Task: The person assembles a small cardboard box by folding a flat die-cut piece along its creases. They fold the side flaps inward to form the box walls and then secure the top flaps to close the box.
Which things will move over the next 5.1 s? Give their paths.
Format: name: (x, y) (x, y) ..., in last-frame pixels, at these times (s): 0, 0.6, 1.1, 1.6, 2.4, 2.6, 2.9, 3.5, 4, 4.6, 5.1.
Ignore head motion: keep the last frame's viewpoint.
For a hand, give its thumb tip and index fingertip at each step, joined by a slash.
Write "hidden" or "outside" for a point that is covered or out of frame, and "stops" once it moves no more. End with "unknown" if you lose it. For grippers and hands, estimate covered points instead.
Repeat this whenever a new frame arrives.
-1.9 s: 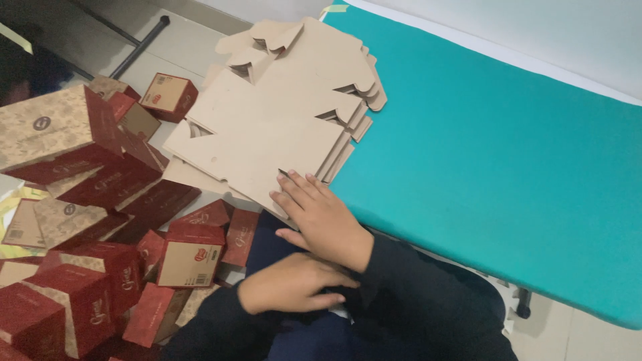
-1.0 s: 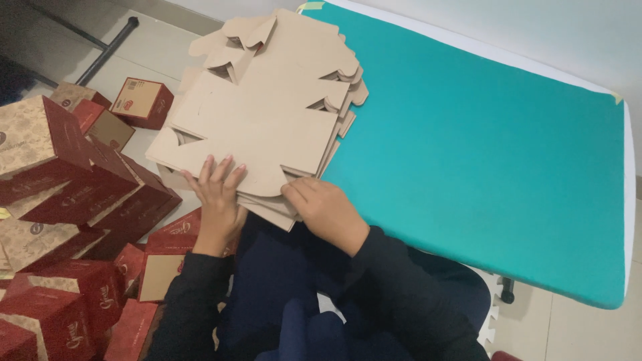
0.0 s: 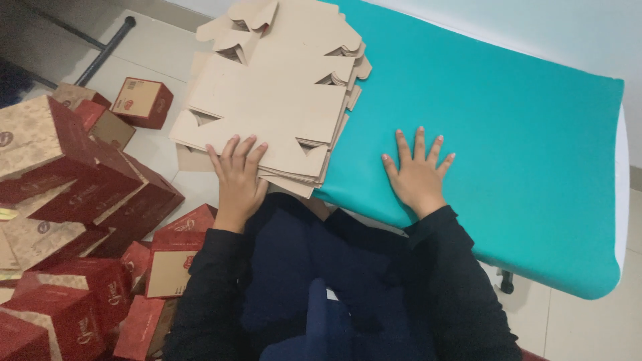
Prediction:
red and tan die-cut box blank: (276, 88) (271, 88) (273, 86) (276, 88) (276, 88) (276, 88) (277, 85) (294, 81) (433, 116) (447, 121) (447, 121)
left hand: (260, 175)/(267, 145) (261, 166)/(262, 144) (273, 175)/(270, 154) (420, 241)/(413, 238) (461, 269)/(455, 265) (433, 303)/(440, 299) (453, 330)/(455, 306) (482, 300)/(485, 299) (498, 355)/(497, 358) (495, 196)/(487, 195) (405, 102)/(403, 95)
right hand: (384, 156)/(400, 134) (298, 178)/(294, 158) (303, 171)/(298, 166) (324, 114)/(311, 90) (387, 81)/(394, 45) (415, 59)/(416, 55) (272, 178)/(269, 137) (310, 114)/(299, 103) (419, 189)/(414, 173) (579, 144)/(559, 152) (324, 226)/(304, 219)

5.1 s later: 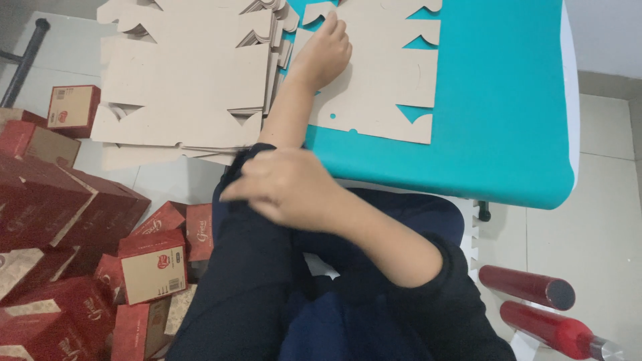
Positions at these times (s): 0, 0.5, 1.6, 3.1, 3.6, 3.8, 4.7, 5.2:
red and tan die-cut box blank: (373, 58) (373, 58) (378, 83) (394, 76) (391, 77) (398, 78) (390, 89) (391, 92)
right hand: (257, 193)/(232, 191) (317, 275)/(284, 255) (412, 165)/(408, 157) (375, 157)/(378, 133) (401, 151)/(396, 133) (411, 142)/(407, 131) (396, 88)/(404, 74) (393, 87)/(401, 71)

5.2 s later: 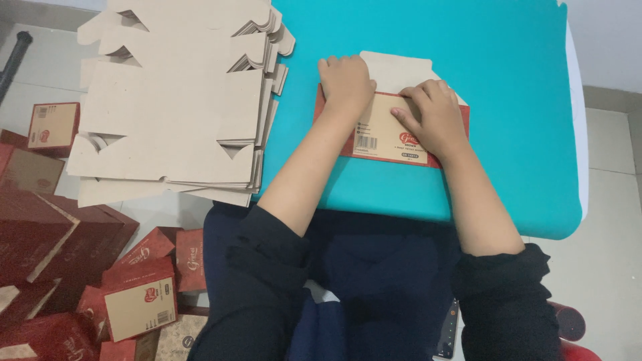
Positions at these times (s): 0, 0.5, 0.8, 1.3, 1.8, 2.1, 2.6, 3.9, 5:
red and tan die-cut box blank: (391, 112) (394, 115) (392, 115) (391, 113) (393, 114) (394, 113) (395, 125) (408, 78) (411, 79)
left hand: (373, 78)/(356, 70) (355, 76)/(345, 60) (388, 123)/(374, 89) (389, 127)/(374, 93) (391, 128)/(379, 93) (380, 133)/(377, 93) (367, 100)/(359, 73) (358, 85)/(343, 38) (357, 113)/(378, 93)
right hand: (394, 110)/(403, 93) (396, 111)/(403, 95) (393, 118)/(400, 97) (392, 113)/(398, 88) (396, 116)/(401, 89) (395, 118)/(404, 98) (402, 147)/(420, 96) (434, 48)/(451, 15) (381, 140)/(377, 118)

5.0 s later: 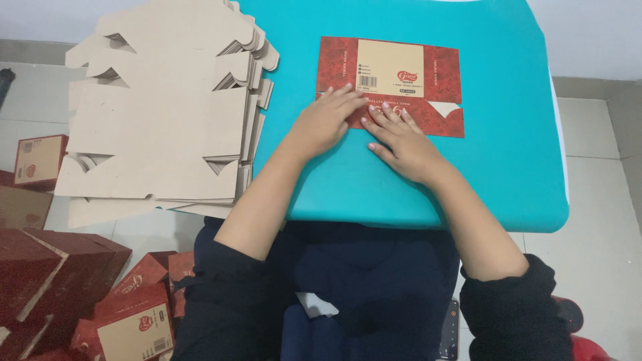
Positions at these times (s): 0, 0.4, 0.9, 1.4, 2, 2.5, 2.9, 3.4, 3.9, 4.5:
red and tan die-cut box blank: (391, 85) (391, 85) (391, 86) (392, 86) (413, 80) (446, 80) (423, 101) (421, 101) (415, 98) (418, 95)
left hand: (343, 122)/(362, 100) (362, 125)/(361, 94) (360, 122)/(360, 94) (352, 106)/(341, 82) (350, 102)/(336, 69) (323, 78)/(327, 53) (317, 88)/(338, 82) (297, 71)/(312, 73) (290, 63)/(310, 72) (322, 104)/(325, 89)
right hand: (369, 146)/(363, 125) (397, 144)/(419, 115) (355, 134)/(361, 105) (450, 88)/(472, 87) (478, 76)/(484, 68) (433, 123)/(421, 120) (388, 159)/(396, 151) (336, 111)/(332, 111) (334, 108)/(333, 104) (341, 115)/(330, 112)

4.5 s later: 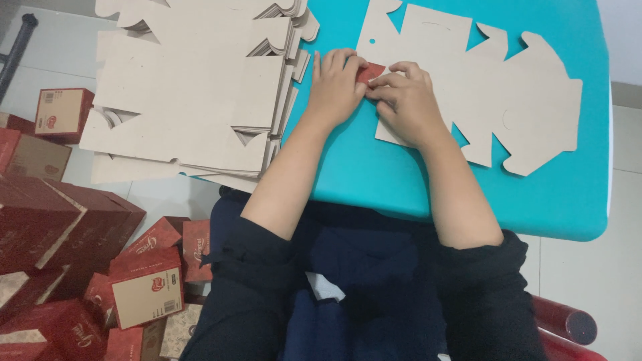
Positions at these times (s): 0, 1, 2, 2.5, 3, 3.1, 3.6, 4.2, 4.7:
red and tan die-cut box blank: (466, 85) (465, 82) (470, 80) (452, 80) (442, 77) (441, 77) (434, 69) stops
left hand: (358, 84)/(364, 68) (377, 97)/(374, 91) (390, 96)/(375, 92) (406, 108)/(419, 100) (401, 112)/(416, 108) (400, 112)/(417, 109) (401, 109)/(415, 98) (399, 113)/(412, 100) (403, 106)/(414, 92)
right hand: (378, 98)/(368, 93) (435, 135)/(427, 105) (422, 116)/(421, 107) (438, 119)/(433, 117) (437, 156)/(440, 116) (452, 141)/(452, 112) (447, 132)/(447, 98) (449, 143)/(447, 109) (452, 134)/(448, 107)

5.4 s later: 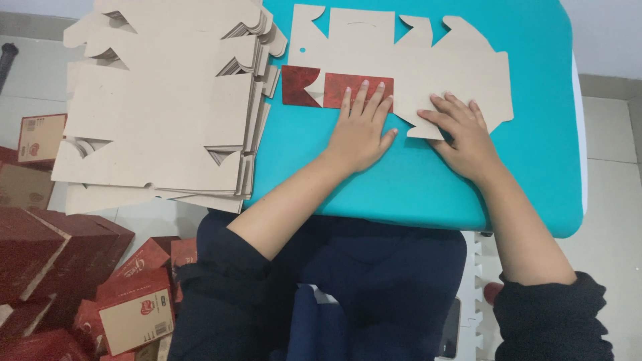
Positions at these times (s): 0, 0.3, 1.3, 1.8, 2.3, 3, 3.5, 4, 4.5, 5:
red and tan die-cut box blank: (399, 74) (400, 73) (400, 71) (398, 88) (398, 89) (400, 88) (399, 91) (399, 104) (399, 96) (399, 96)
left hand: (396, 130)/(390, 99) (401, 137)/(396, 103) (407, 149)/(404, 110) (407, 182)/(396, 140) (435, 187)/(422, 139) (439, 191)/(432, 144) (439, 190)/(430, 146) (397, 172)/(376, 135) (357, 173)/(356, 136) (347, 210)/(349, 181)
right hand: (428, 138)/(420, 115) (428, 106)/(433, 107) (422, 131)/(421, 109) (440, 177)/(445, 138) (468, 144)/(480, 123) (461, 147)/(461, 146) (508, 122)/(524, 105) (412, 206)/(404, 200) (362, 179)/(363, 170) (380, 200)/(380, 182)

